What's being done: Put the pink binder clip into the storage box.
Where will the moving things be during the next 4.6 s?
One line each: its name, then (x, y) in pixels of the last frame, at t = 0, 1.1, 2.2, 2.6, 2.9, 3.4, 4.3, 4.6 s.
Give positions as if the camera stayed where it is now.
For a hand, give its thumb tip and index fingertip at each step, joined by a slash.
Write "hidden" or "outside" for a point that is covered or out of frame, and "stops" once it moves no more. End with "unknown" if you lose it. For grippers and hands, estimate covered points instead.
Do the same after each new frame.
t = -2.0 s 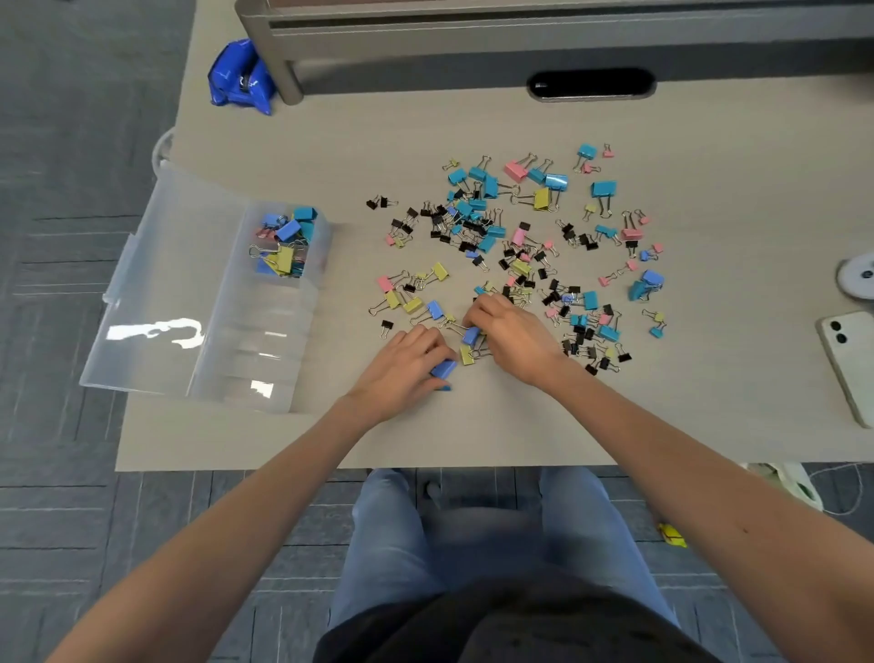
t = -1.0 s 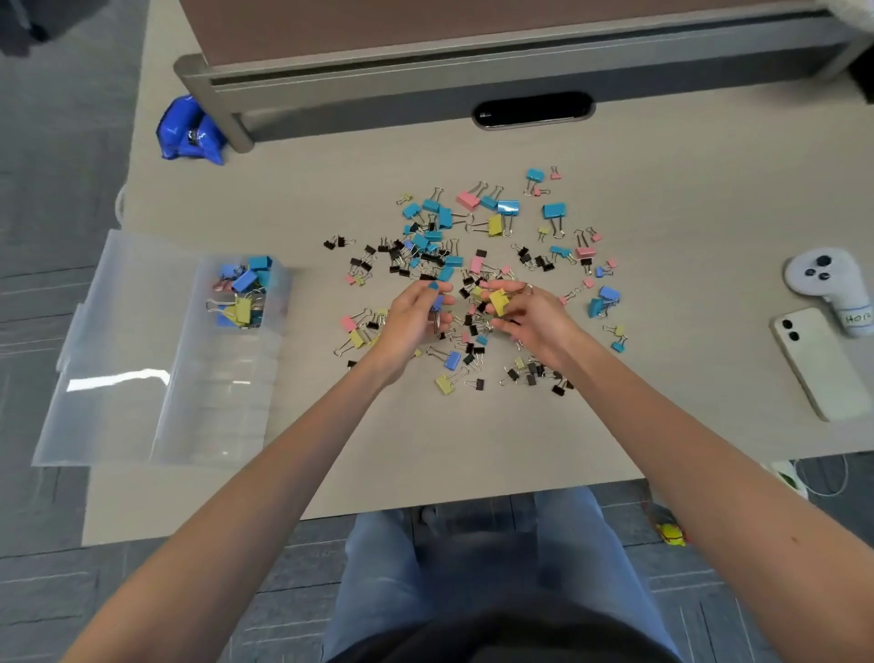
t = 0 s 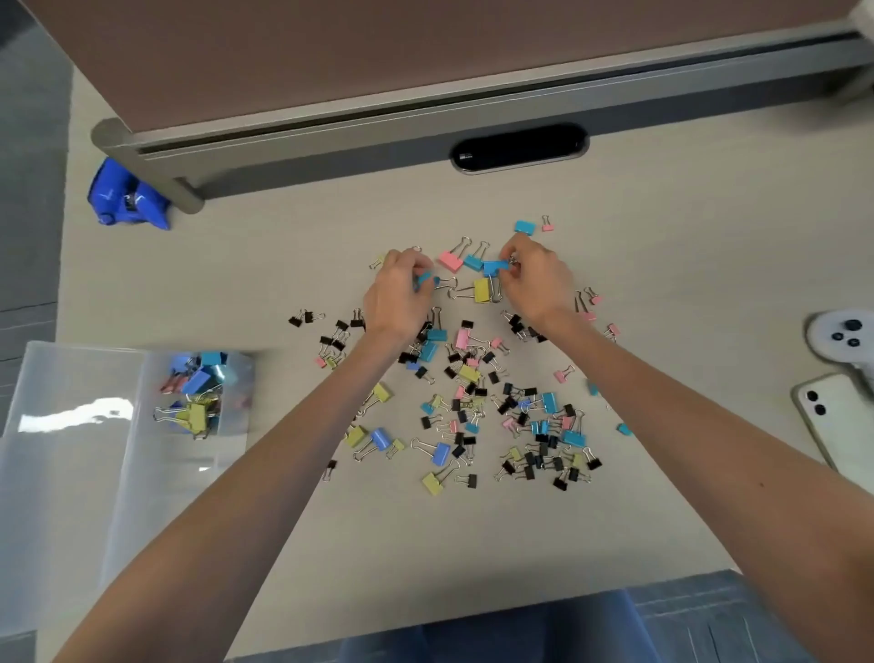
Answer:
large pink binder clip: (449, 261) (397, 273) (412, 303) (418, 314) (399, 331) hidden hidden hidden
large teal binder clip: (548, 269) (548, 269) (546, 272) (541, 266) (528, 307) (417, 352) hidden hidden
large teal binder clip: (425, 279) (425, 279) (436, 274) (457, 292) (427, 316) (357, 361) hidden hidden
left hand: (428, 274)/(430, 263) (413, 253)/(408, 267) (435, 278)/(435, 264) (454, 298)/(471, 283) (430, 310)/(444, 312) (353, 341)/(367, 361) (127, 446)/(126, 446) (145, 460)/(148, 450)
right hand: (506, 267)/(506, 256) (495, 246)/(476, 258) (534, 266)/(569, 264) (532, 265)/(553, 262) (510, 276)/(494, 282) (396, 330)/(393, 339) (175, 412)/(181, 405) (168, 442)/(180, 428)

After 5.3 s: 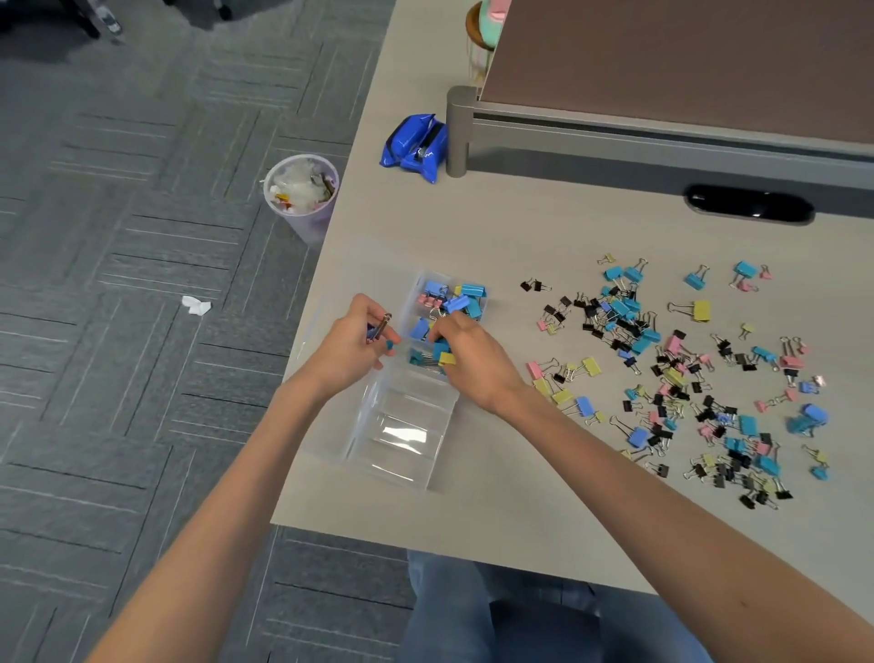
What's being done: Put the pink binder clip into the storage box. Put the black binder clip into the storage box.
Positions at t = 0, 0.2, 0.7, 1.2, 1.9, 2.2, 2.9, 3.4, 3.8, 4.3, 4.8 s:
large blue binder clip: hidden hidden (402, 332) (416, 321) (435, 306) (425, 304) (427, 310) stops
large yellow binder clip: (701, 310) (701, 310) (701, 310) (701, 310) (701, 310) (701, 310) (701, 310) (701, 310) (701, 310) (701, 310) (684, 292)
left hand: (382, 338)/(382, 319) (390, 342)/(389, 331) (412, 337)/(410, 338) (445, 359)/(455, 330) (422, 311)/(420, 307) (417, 315)/(410, 314) (448, 321)/(454, 320) (594, 348)/(603, 349) (694, 353)/(702, 353) (703, 324)/(711, 290) (692, 300)/(691, 277)
right hand: (456, 360)/(435, 338) (440, 358)/(432, 327) (479, 343)/(462, 332) (495, 349)/(478, 339) (495, 346)/(475, 337) (494, 343)/(475, 336) (511, 340)/(492, 332) (646, 355)/(632, 342) (759, 375)/(747, 361) (778, 367)/(774, 350) (743, 321)/(729, 300)

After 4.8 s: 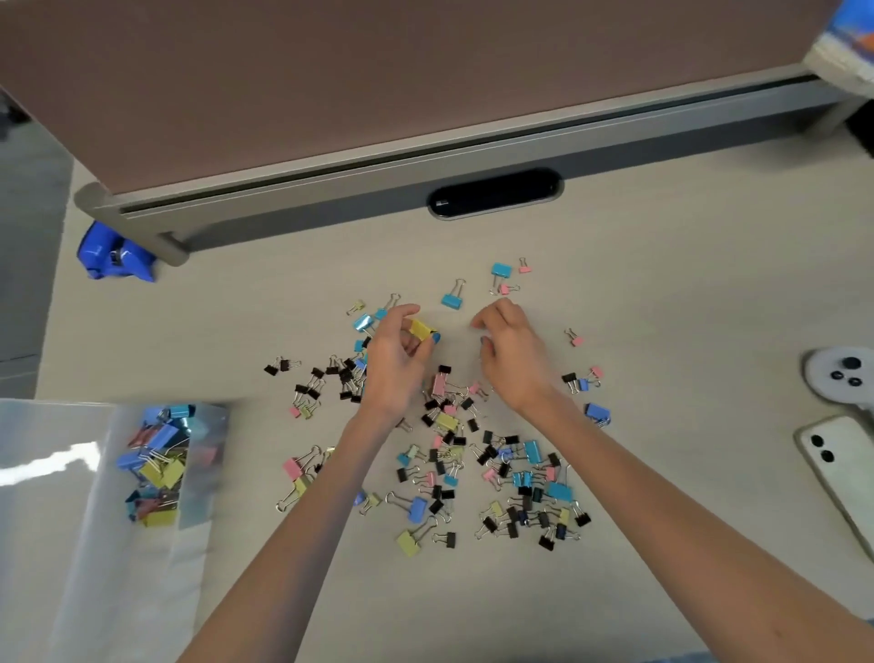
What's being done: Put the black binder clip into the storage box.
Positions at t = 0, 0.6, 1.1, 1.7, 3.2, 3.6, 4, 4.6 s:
large yellow binder clip: (421, 329) hidden hidden hidden hidden (339, 419) (204, 481) (5, 584)
teal binder clip: (452, 301) (433, 319) (429, 319) (454, 370) (442, 404) (413, 421) (297, 467) (239, 496)
pink binder clip: (440, 384) (440, 384) (440, 384) (441, 382) hidden (393, 420) hidden hidden
teal binder clip: (405, 397) (405, 397) (405, 397) (404, 399) (418, 403) (400, 435) hidden hidden
left hand: (430, 335)/(422, 310) (367, 362)/(355, 352) (373, 355)/(364, 344) (411, 406)/(402, 385) (431, 414)/(428, 393) (359, 426)/(363, 406) (203, 484)/(223, 474) (18, 583)/(25, 558)
right hand: (494, 338)/(477, 319) (455, 325)/(430, 296) (427, 334)/(420, 321) (430, 396)/(440, 375) (430, 372)/(396, 382) (386, 399)/(373, 420) (258, 451)/(252, 473) (69, 546)/(95, 546)

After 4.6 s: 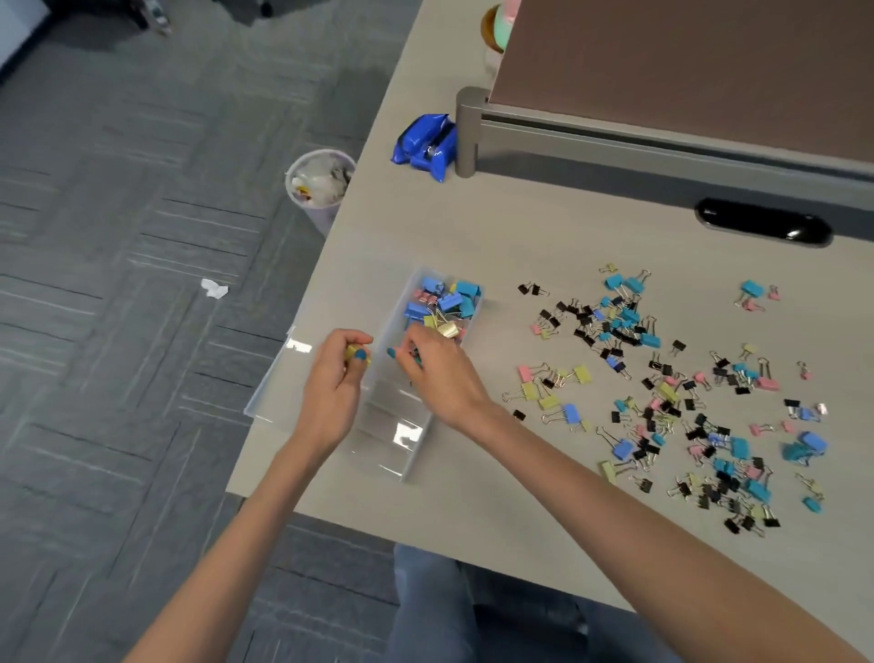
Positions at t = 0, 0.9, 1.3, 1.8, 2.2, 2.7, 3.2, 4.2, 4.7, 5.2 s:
large yellow binder clip: (351, 353) (353, 370) (391, 349) (432, 352) (448, 355) (443, 360) stops
teal binder clip: (494, 373) (410, 377) (419, 380) stops
blue binder clip: (571, 413) (571, 413) (571, 413) (571, 413) (571, 413) (572, 414) (572, 415) (610, 384) hidden hidden
yellow binder clip: (582, 373) (582, 373) (582, 373) (582, 373) (582, 373) (582, 373) (582, 373) (582, 373) (599, 382) (633, 400)
yellow binder clip: (549, 402) (549, 402) (549, 402) (549, 402) (549, 402) (549, 402) (549, 402) (552, 402) (557, 398) (573, 395)
left hand: (358, 356)/(371, 341) (360, 370)/(361, 353) (388, 356)/(404, 336) (434, 365)/(434, 345) (435, 366)/(441, 363) (512, 377)/(517, 375) (528, 403)/(533, 382) (554, 410)/(560, 389) (563, 406)/(568, 385) (585, 387)/(598, 392)
right hand: (399, 347)/(410, 356) (418, 392)/(413, 376) (460, 360)/(455, 353) (487, 355)/(482, 350) (486, 358)/(482, 353) (557, 368)/(552, 362) (575, 426)/(563, 405) (591, 383)/(592, 366) (603, 382)/(596, 367) (638, 395)/(638, 391)

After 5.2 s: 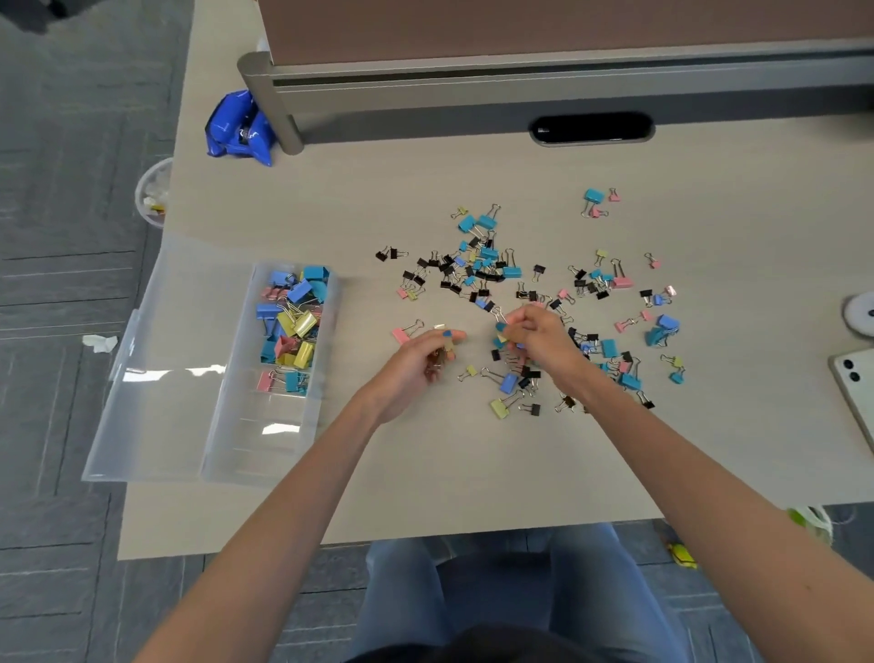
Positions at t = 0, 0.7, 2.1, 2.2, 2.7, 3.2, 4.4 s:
yellow binder clip: (498, 407) (503, 408) (469, 370) (479, 365) hidden hidden hidden
yellow binder clip: (538, 316) (538, 316) (538, 316) (538, 316) (539, 317) (539, 317) (562, 316)
left hand: (450, 338)/(466, 339) (527, 415)/(494, 380) (479, 350)/(479, 367) (490, 342)/(494, 365) (544, 314)/(544, 315) (553, 313)/(520, 298) (552, 312)/(561, 314)
right hand: (504, 330)/(502, 327) (553, 356)/(556, 387) (522, 355)/(523, 359) (549, 347)/(544, 356) (624, 338)/(637, 374) (619, 376)/(651, 376) (625, 340)/(621, 349)

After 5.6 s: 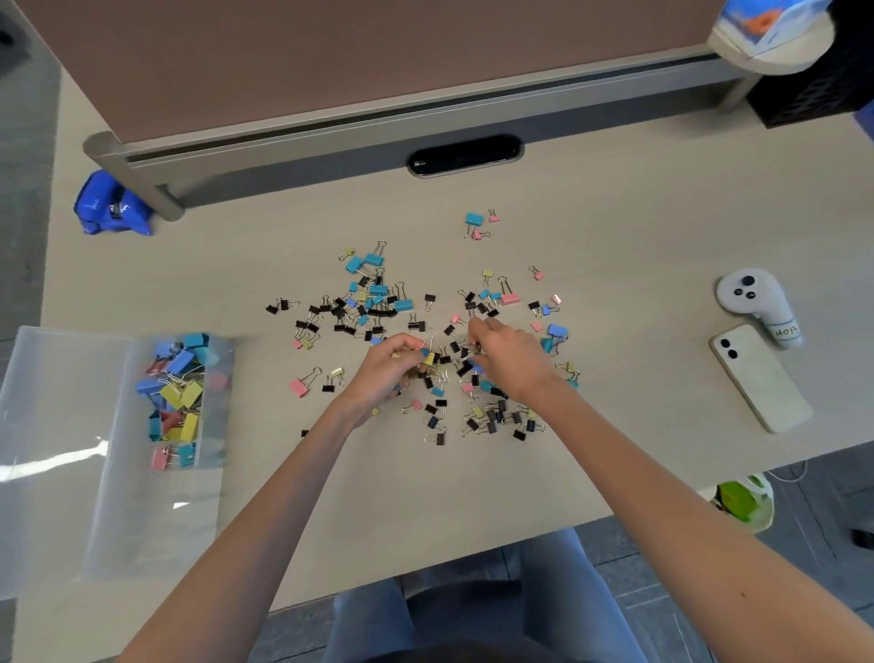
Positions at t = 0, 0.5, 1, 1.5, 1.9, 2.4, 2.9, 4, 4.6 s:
blue binder clip: hidden hidden hidden hidden hidden hidden hidden (257, 457) (188, 438)
yellow binder clip: (429, 358) (256, 398) (193, 422) (130, 446) (78, 466) (70, 464) (68, 476) hidden (70, 456)
left hand: (426, 351)/(428, 353) (288, 390)/(285, 393) (134, 464)/(138, 458) (142, 459)/(151, 452) (92, 460)/(112, 448) (77, 470)/(101, 448) (82, 478)/(97, 461) (138, 470)/(162, 426) (82, 455)/(76, 438)
right hand: (473, 354)/(476, 335) (337, 378)/(341, 365) (201, 417)/(212, 400) (188, 436)/(195, 422) (163, 452)/(165, 436) (151, 455)/(155, 439) (180, 458)/(148, 437) (238, 469)/(253, 432) (184, 443)/(190, 432)

